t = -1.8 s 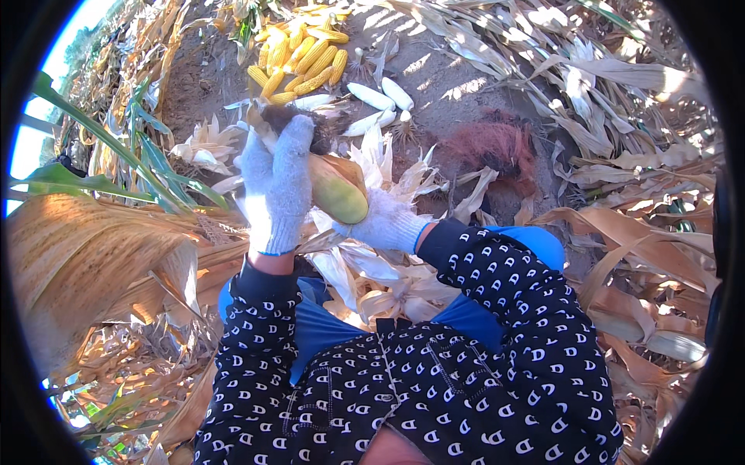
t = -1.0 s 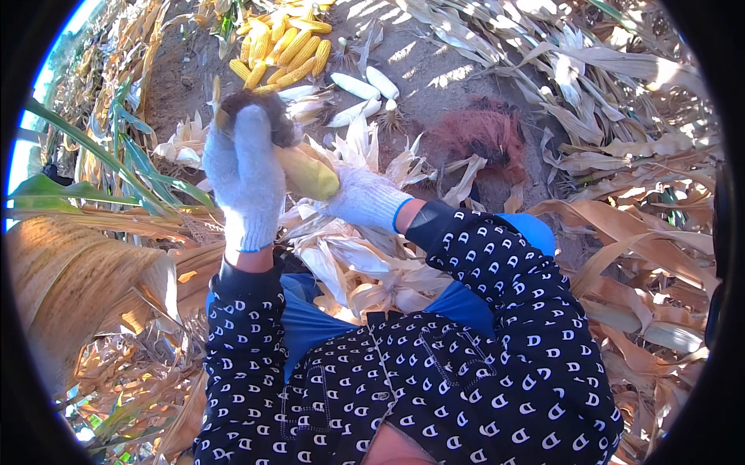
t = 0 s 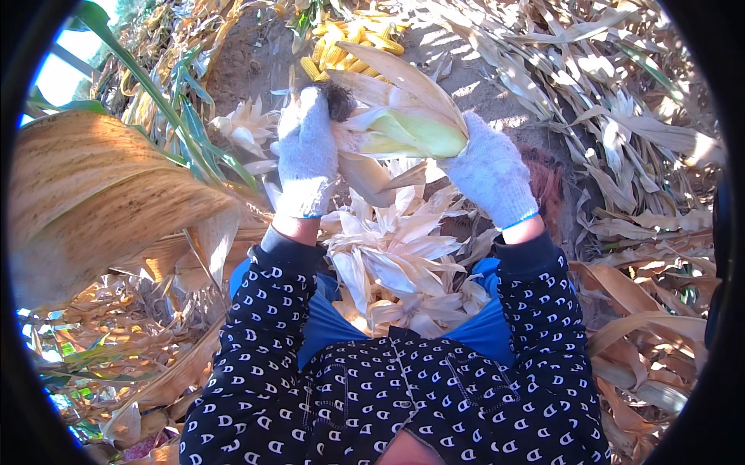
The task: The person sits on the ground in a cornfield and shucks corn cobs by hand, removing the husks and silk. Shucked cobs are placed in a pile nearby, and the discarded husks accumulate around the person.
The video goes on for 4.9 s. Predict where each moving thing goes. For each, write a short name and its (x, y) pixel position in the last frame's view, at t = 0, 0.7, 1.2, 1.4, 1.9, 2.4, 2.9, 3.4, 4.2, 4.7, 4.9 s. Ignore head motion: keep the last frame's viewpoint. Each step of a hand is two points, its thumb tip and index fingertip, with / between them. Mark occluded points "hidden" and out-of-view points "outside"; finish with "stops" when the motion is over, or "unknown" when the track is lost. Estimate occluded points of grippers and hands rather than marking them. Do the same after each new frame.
ear of corn: (396, 130) (337, 165) (366, 142) (378, 142) (371, 154) (365, 151) (374, 148) (389, 144) (368, 166) (373, 164) (375, 164)
tuft of brown corn silk: (334, 99) (288, 86) (337, 66) (349, 69) (325, 88) (301, 103) (297, 91) (345, 72) (306, 65) (296, 58) (296, 60)
outer corn husk piece: (407, 87) (418, 168) hidden hidden hidden hidden hidden hidden hidden hidden hidden
left hand: (321, 115)/(319, 98) (245, 110)/(286, 98) (303, 99)/(324, 95) (332, 105)/(335, 98) (328, 104)/(335, 99) (301, 92)/(320, 91) (315, 91)/(331, 87) (321, 79)/(316, 58) (295, 85)/(302, 84) stops
right hand: (441, 154)/(459, 126) (462, 187)/(471, 156) (393, 195)/(386, 168) (391, 195)/(400, 161) (385, 207)/(397, 164) (377, 209)/(396, 157) (388, 198)/(404, 149) (408, 195)/(405, 161) (403, 208)/(390, 180) (415, 207)/(398, 181) (418, 206)/(401, 181)

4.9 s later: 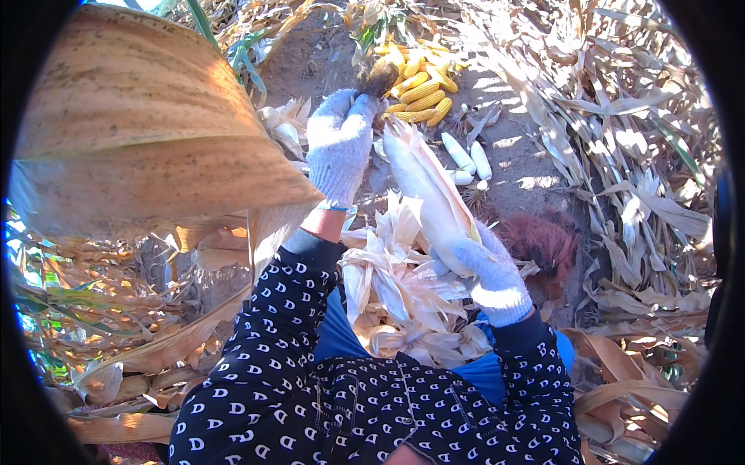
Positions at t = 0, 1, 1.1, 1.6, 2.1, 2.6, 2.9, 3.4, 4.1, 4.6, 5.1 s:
ear of corn: (427, 198) (426, 183) (425, 184) (435, 209) (388, 152) (426, 175) (442, 183) (441, 185) (447, 189) (451, 182) (442, 185)
tuft of brown corn silk: (378, 79) (354, 130) (360, 125) (397, 124) (328, 90) (384, 97) (385, 102) (385, 113) (383, 121) (386, 113) (385, 133)
long narrow husk leaf: (445, 193) (552, 176) (543, 159) (587, 159) hidden hidden hidden hidden hidden hidden hidden
white inner husk leaf: hidden hidden (436, 192) (477, 191) (475, 210) hidden hidden hidden hidden hidden hidden
left hand: (368, 102)/(376, 106) (379, 124)/(407, 132) (380, 120)/(411, 127) (407, 140)/(443, 145) (334, 93)/(376, 96) (395, 117)/(425, 120) (403, 120)/(407, 115) (406, 129)/(411, 124) (402, 129)/(406, 123) (401, 118)/(412, 116) (411, 132)/(435, 136)
right hand: (458, 245)/(444, 219) (519, 191)/(503, 186) (511, 190)/(500, 192) (554, 182)/(552, 182) (486, 244)/(501, 225) (441, 226)/(432, 207) (458, 230)/(454, 209) (438, 243)/(463, 207) (443, 238)/(477, 199) (443, 232)/(472, 199) (440, 229)/(469, 193)

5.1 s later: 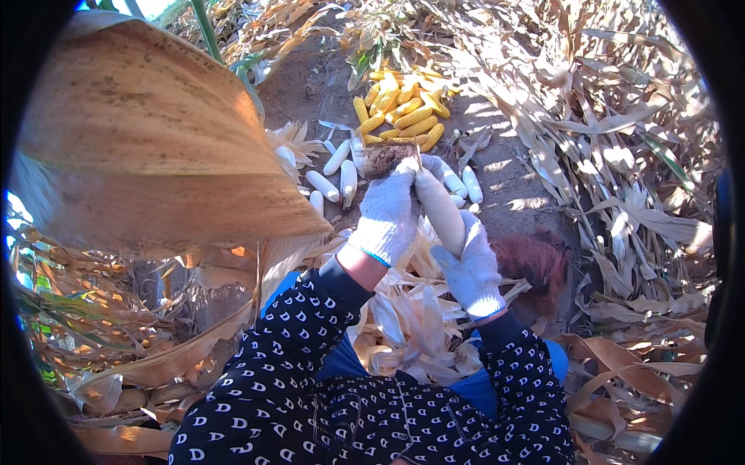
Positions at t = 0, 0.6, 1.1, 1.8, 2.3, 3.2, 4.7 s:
ear of corn: (440, 209) (452, 194) (473, 200) (494, 197) (508, 207) (444, 257) (470, 201)
tuft of brown corn silk: (388, 159) (416, 156) (438, 173) (383, 168) (340, 153) (442, 205) (429, 181)
left hand: (412, 160)/(435, 164) (417, 163)/(423, 153) (414, 149)/(432, 142) (383, 146)/(388, 145) (323, 136)/(335, 124) (442, 190)/(453, 192) (421, 160)/(439, 162)
right hand: (437, 251)/(465, 217) (438, 223)/(458, 194) (480, 192)/(451, 178) (510, 186)/(491, 181) (500, 201)/(501, 195) (437, 268)/(437, 239) (462, 219)/(477, 184)

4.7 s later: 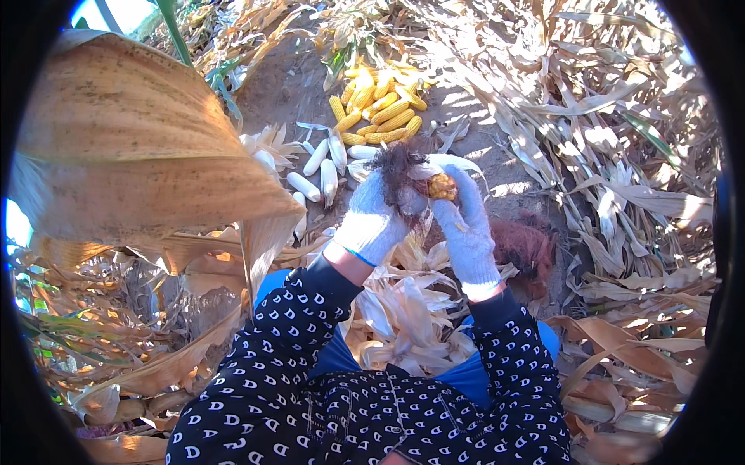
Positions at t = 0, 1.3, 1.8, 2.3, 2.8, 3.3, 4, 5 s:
ear of corn: (441, 187) (499, 165) (514, 163) (523, 165) (501, 174) (428, 201) (450, 190) (555, 189)
tuft of brown corn silk: (398, 171) (397, 206) (376, 216) (358, 183) (314, 159) (413, 204) (398, 190) (419, 239)
left hand: (389, 151)/(407, 151) (429, 230)/(432, 195) (415, 230)/(410, 207) (350, 161)/(366, 161) (303, 146)/(316, 147) (419, 184)/(419, 171) (389, 167)/(408, 161) (429, 214)/(424, 172)
right hand: (434, 205)/(447, 170) (515, 162)/(494, 150) (532, 159)/(516, 145) (539, 164)/(528, 152) (506, 172)/(505, 161) (425, 212)/(425, 182) (460, 189)/(453, 170) (569, 182)/(551, 175)

